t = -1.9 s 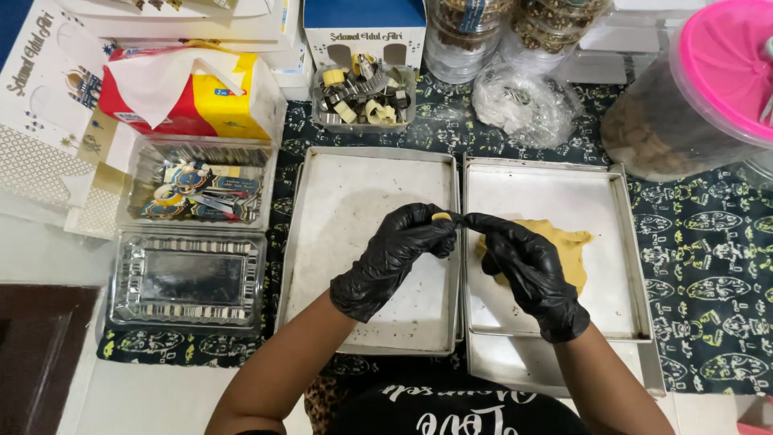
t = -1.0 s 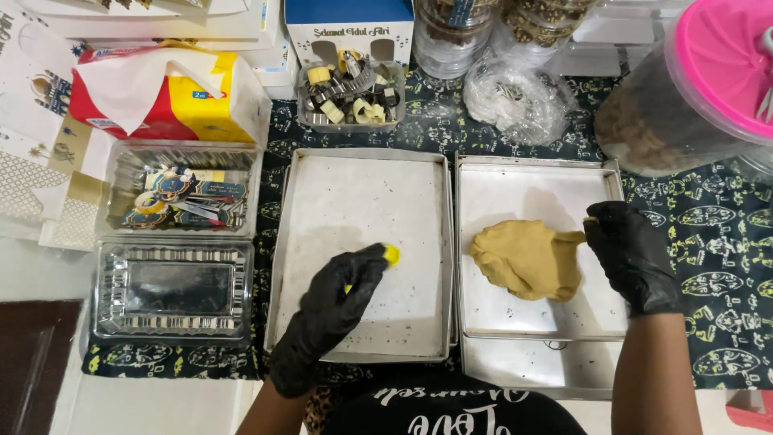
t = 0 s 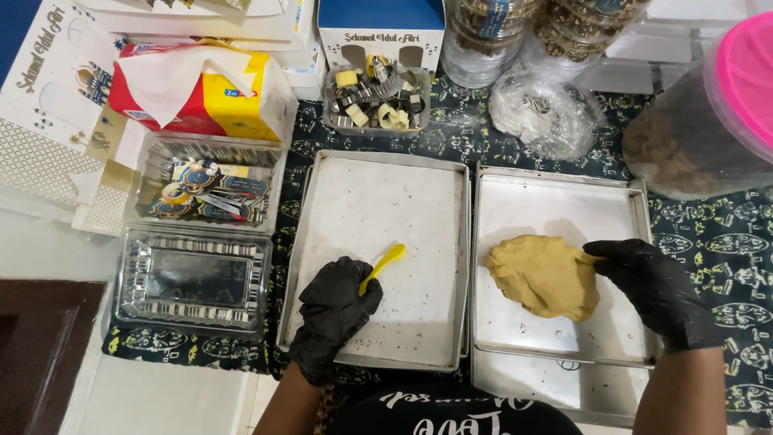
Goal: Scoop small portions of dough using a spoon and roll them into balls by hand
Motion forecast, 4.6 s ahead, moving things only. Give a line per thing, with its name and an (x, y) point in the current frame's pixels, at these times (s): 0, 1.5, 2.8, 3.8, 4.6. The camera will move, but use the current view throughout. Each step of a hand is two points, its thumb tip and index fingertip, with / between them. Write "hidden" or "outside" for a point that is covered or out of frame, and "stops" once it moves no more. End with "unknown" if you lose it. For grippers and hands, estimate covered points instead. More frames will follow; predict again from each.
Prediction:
yellow plastic measuring spoon: (382, 265) (385, 258) (435, 265) (447, 280) (451, 290)
small dough ball: hidden hidden (484, 256) (464, 265) hidden
left hand: (372, 280)/(368, 275) (380, 272)/(368, 256) (432, 282)/(426, 277) (436, 300)/(437, 295) (440, 310)/(447, 305)
right hand: (598, 267)/(593, 252) (607, 259)/(601, 250) (492, 257)/(498, 232) (529, 275)/(499, 244) (475, 265)/(450, 264)

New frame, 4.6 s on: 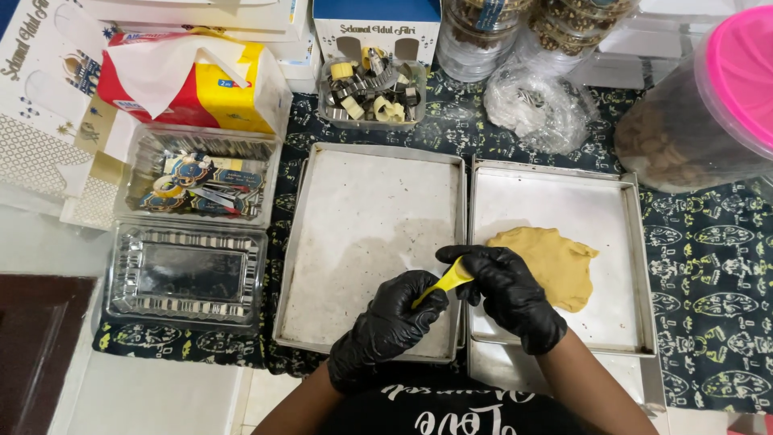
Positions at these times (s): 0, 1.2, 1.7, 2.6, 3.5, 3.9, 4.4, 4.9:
yellow plastic measuring spoon: (444, 283) (437, 245) (440, 247) (436, 255) (431, 248) (428, 249) (431, 262) (430, 258)
small dough ball: hidden (444, 231) (445, 234) (447, 239) (438, 234) (435, 234) (442, 247) hidden
left hand: (433, 303)/(440, 298) (424, 256)/(437, 256) (439, 269)/(436, 251) (417, 266)/(412, 248) (427, 276)/(416, 251) (425, 267)/(424, 261) (411, 247)/(416, 282) (413, 247)/(414, 282)
right hand: (468, 258)/(443, 258) (493, 247)/(478, 214) (456, 273)/(457, 230) (454, 284)/(447, 245) (443, 284)/(447, 242) (440, 289)/(443, 244) (451, 290)/(441, 256) (450, 292)/(449, 244)

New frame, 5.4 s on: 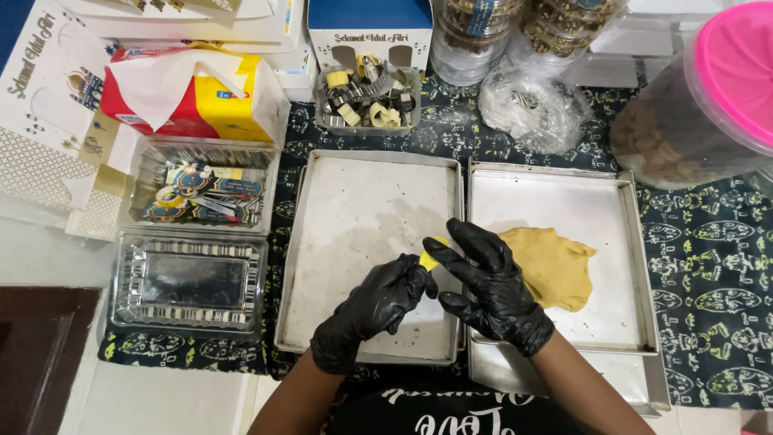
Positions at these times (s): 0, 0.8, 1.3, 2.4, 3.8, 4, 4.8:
yellow plastic measuring spoon: (428, 261) (429, 255) (420, 249) (471, 274) (440, 258) (441, 258) (441, 265)
small dough ball: hidden hidden (426, 232) (485, 256) hidden hidden (451, 265)
left hand: (411, 251)/(416, 282) (414, 251)/(424, 272) (403, 252)/(418, 257) (473, 288)/(474, 258) (439, 285)/(433, 264) (437, 290)/(430, 263) (440, 289)/(424, 250)
right hand: (437, 293)/(433, 246) (437, 298)/(438, 238) (466, 274)/(460, 217) (507, 261)/(481, 209) (443, 299)/(448, 255) (446, 283)/(451, 236) (493, 274)/(476, 248)

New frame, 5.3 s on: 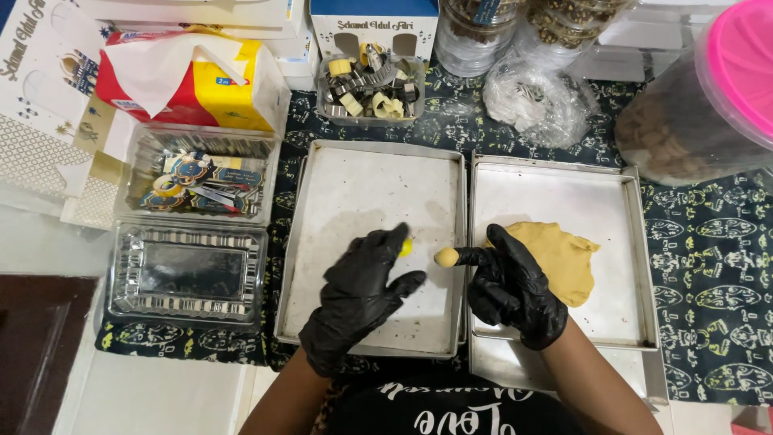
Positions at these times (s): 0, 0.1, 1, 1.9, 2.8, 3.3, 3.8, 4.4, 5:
yellow plastic measuring spoon: (406, 248) (404, 248) (389, 253) stops
small dough ball: (447, 257) (443, 260) (437, 183) (441, 169) (444, 168) stops
left hand: (420, 281)/(405, 224) (438, 284)/(429, 226) (449, 194)/(440, 183) (433, 153)/(428, 147) (442, 178)/(447, 147) (444, 173)/(450, 149) (439, 165)/(443, 144) (447, 162)/(435, 149) (431, 192)/(433, 170)
right hand: (507, 225)/(455, 249) (506, 225)/(453, 248) (560, 221)/(516, 210) (549, 225)/(507, 217) (534, 227)/(497, 219) (527, 230)/(494, 223) (520, 231)/(490, 224) (513, 236)/(488, 229) (505, 239)/(482, 232)

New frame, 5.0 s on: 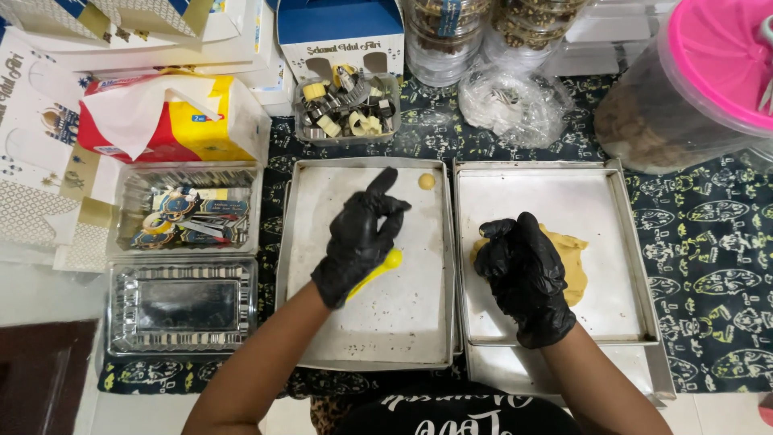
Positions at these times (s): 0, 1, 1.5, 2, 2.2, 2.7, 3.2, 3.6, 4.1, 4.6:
large lump of yellow dough: (568, 261) (568, 261) (568, 261) (527, 272) (532, 273) (529, 271) (510, 270) (525, 273) (517, 269) (516, 272)
left hand: (404, 212)/(403, 191) (434, 269)/(432, 255) (426, 262)/(436, 258) (498, 287)/(500, 238) (512, 284)/(521, 227) (513, 279)/(515, 217) (499, 273)/(507, 231) (496, 278)/(482, 222) (303, 248)/(278, 228) (305, 255)/(278, 234)
right hand: (485, 250)/(463, 244) (444, 269)/(448, 257) (431, 273)/(450, 253) (545, 253)/(552, 224) (537, 284)/(549, 229) (543, 271)/(548, 229) (516, 254)/(519, 219) (560, 227)/(543, 202) (550, 232)/(549, 223) (563, 243)/(552, 217)

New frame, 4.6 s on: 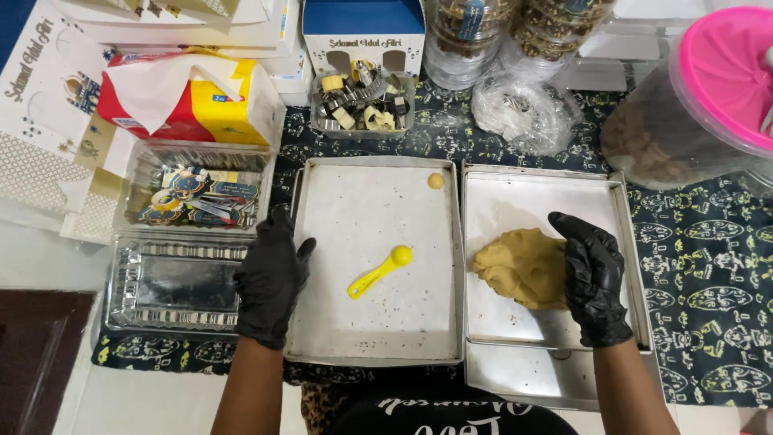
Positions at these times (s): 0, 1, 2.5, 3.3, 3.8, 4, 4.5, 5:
yellow plastic measuring spoon: (382, 271) (382, 271) (396, 262) (394, 246) (398, 233) (424, 238) (434, 243) (432, 241)
large lump of yellow dough: (525, 267) (571, 265) (551, 256) (551, 255) (518, 269) (546, 251) stops
left hand: (316, 238)/(290, 215) (508, 291)/(524, 266) (396, 290)/(392, 243) (389, 270)/(388, 237) (377, 247)/(386, 229) (410, 257)/(420, 240) (426, 251)/(427, 242) (415, 231)/(418, 237)
right hand: (574, 241)/(563, 216) (517, 201)/(500, 173) (479, 266)/(500, 255) (482, 254)/(511, 275) (524, 264)/(514, 228) (466, 262)/(510, 267) (484, 263)/(502, 263) (502, 271)/(497, 273)

